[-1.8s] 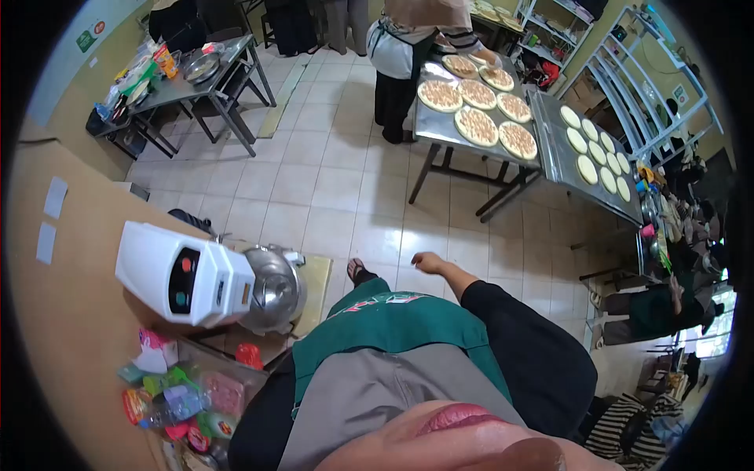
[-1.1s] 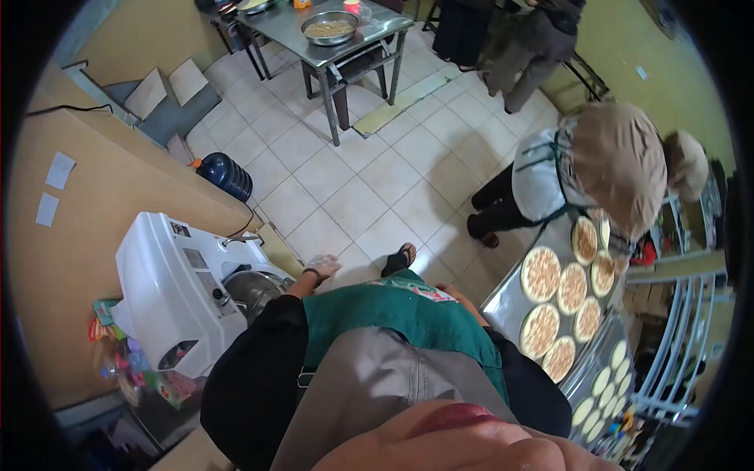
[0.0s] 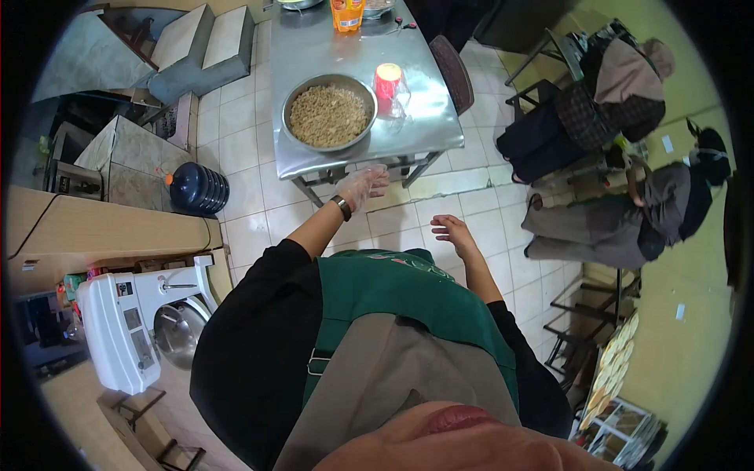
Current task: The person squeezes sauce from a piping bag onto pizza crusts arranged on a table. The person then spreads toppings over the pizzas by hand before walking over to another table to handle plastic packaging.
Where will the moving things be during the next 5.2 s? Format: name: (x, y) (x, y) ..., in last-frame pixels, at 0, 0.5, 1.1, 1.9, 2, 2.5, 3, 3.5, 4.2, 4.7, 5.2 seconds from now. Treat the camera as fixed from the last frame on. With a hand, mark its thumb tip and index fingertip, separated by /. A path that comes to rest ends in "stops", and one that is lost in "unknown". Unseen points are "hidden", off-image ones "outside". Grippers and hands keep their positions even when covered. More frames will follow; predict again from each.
clear piping bag of pale sauce: (389, 77) (389, 77) (389, 70) (394, 46) (392, 48) (393, 48) (431, 20) (578, 110) (646, 270) (645, 343) (632, 406)
red plastic cup: (386, 88) (386, 88) (391, 82) (391, 54) (391, 54) (404, 49) (411, 53) (558, 78) hidden hidden hidden
left hand: (381, 171)/(384, 171) (391, 104)/(393, 110) (388, 72)/(386, 74) (380, 62)/(360, 54) (394, 66)/(368, 55) (392, 51)/(388, 52) (416, 17)/(417, 22) (574, 79)/(574, 89) (648, 255)/(646, 260) (649, 342)/(646, 343) (636, 407)/(634, 408)
right hand: (442, 218)/(434, 219) (433, 72)/(423, 81) (393, 67)/(392, 72) (415, 59)/(404, 51) (406, 60)/(398, 53) (399, 73)/(393, 52) (396, 73)/(400, 50) (562, 111)/(539, 112) (637, 277)/(633, 262) (632, 347)/(630, 337) (622, 398)/(622, 401)

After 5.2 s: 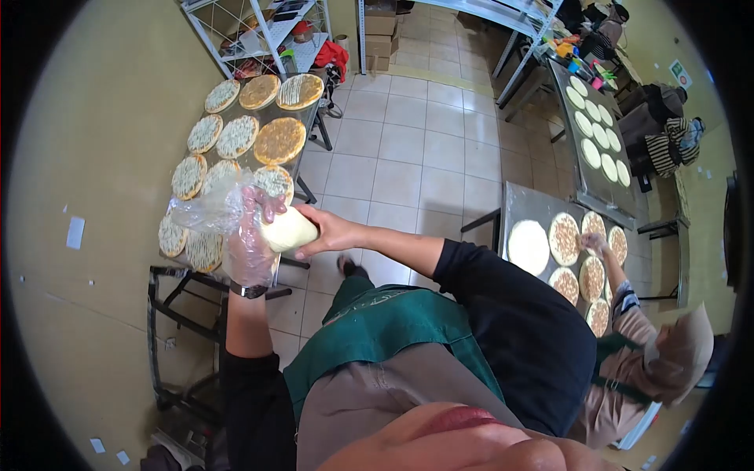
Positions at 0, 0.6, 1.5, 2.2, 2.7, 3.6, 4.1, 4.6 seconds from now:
clear piping bag of pale sauce: (280, 228) (266, 52) (289, 55) (295, 50) (297, 47) (299, 40) (305, 47) (298, 49)
left hand: (249, 193)/(263, 197) (266, 52)/(267, 39) (289, 50)/(288, 51) (288, 63)/(288, 59) (289, 61)/(294, 53) (295, 43)/(297, 38) (302, 50)/(304, 46) (297, 49)/(297, 48)
right hand: (301, 257)/(286, 217) (267, 80)/(267, 69) (289, 75)/(288, 66) (292, 66)/(290, 60) (298, 71)/(294, 65) (298, 61)/(297, 56) (301, 64)/(299, 58) (298, 69)/(295, 63)

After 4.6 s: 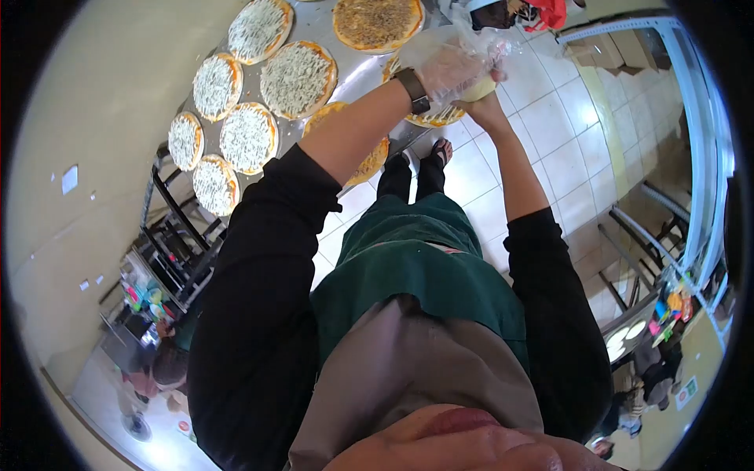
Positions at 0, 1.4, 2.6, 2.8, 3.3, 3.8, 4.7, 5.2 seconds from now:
clear piping bag of pale sauce: (477, 82) (283, 109) (282, 141) (305, 112) (322, 110) (334, 109) (346, 118) (347, 121)
left hand: (476, 77)/(482, 62) (264, 119)/(257, 96) (259, 137)/(264, 116) (262, 126)/(270, 102) (281, 131)/(291, 108) (276, 117)/(302, 104) (305, 144)/(312, 120) (303, 146)/(312, 125)
right hand: (448, 93)/(457, 68) (275, 107)/(279, 85) (283, 137)/(282, 117) (301, 107)/(305, 89) (322, 105)/(322, 91) (333, 106)/(334, 90) (338, 132)/(339, 109) (344, 131)/(345, 110)

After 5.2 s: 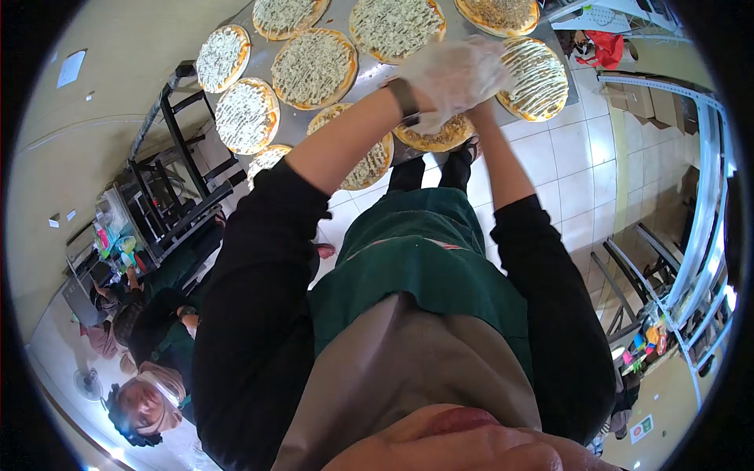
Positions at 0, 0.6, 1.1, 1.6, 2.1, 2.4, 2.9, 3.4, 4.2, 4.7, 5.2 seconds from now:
clear piping bag of pale sauce: (483, 80) (445, 107) (451, 115) (454, 124) (464, 127) (488, 122) (475, 136) (502, 130) (543, 50) outside outside
left hand: (475, 81)/(492, 64) (460, 98)/(471, 84) (472, 84)/(482, 80) (481, 116)/(495, 100) (488, 99)/(505, 95) (507, 112)/(521, 103) (502, 129)/(520, 113) (516, 131)/(533, 117) (565, 10)/(558, 17) outside outside
right hand: (444, 92)/(452, 71) (422, 107)/(433, 86) (415, 120)/(426, 96) (420, 120)/(430, 97) (438, 114)/(451, 93) (450, 113)/(464, 92) (451, 122)/(459, 106) (469, 121)/(475, 102) (510, 66)/(516, 27) outside outside

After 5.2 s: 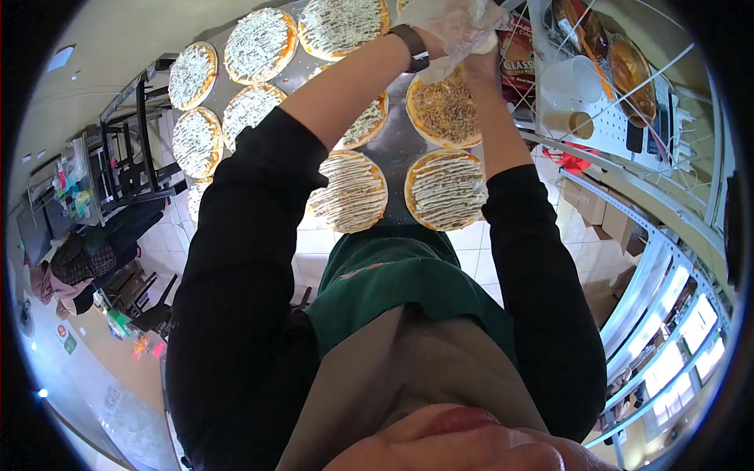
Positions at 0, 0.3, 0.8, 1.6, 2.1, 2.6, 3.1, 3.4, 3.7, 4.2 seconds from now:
clear piping bag of pale sauce: (482, 39) (465, 41) (472, 47) (456, 63) (444, 70) (455, 75) (467, 82) (474, 87) (520, 91) (521, 99)
left hand: (470, 35)/(476, 21) (486, 30)/(499, 17) (493, 39)/(495, 24) (484, 48)/(498, 36) (473, 53)/(479, 46) (497, 64)/(503, 49) (500, 78)/(506, 67) (511, 102)/(522, 79) (532, 110)/(537, 84) (522, 107)/(542, 94)
right hand: (456, 35)/(466, 23) (439, 38)/(450, 21) (440, 48)/(454, 36) (436, 63)/(435, 53) (434, 71)/(437, 56) (434, 71)/(431, 62) (474, 83)/(460, 66) (435, 92)/(443, 70) (465, 89)/(469, 75) (484, 92)/(496, 74)

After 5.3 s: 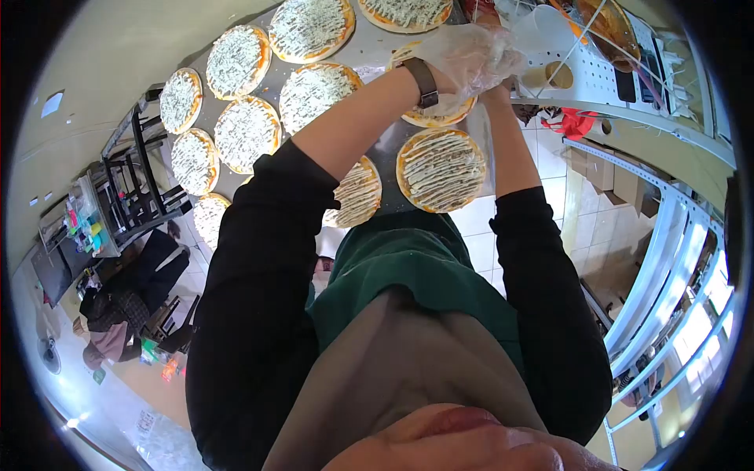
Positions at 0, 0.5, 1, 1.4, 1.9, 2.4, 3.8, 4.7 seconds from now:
clear piping bag of pale sauce: (497, 66) (480, 69) (471, 80) (474, 87) (465, 94) (480, 91) (463, 247) (565, 331)
left hand: (496, 77)/(503, 51) (477, 71)/(486, 50) (485, 76)/(490, 64) (482, 85)/(494, 73) (477, 101)/(490, 79) (476, 96)/(485, 76) unknown
right hand: (456, 63)/(464, 49) (446, 70)/(452, 50) (435, 80)/(439, 61) (434, 84)/(442, 62) (445, 88)/(452, 71) (448, 87)/(460, 71) (461, 267)/(466, 247) (554, 339)/(557, 335)

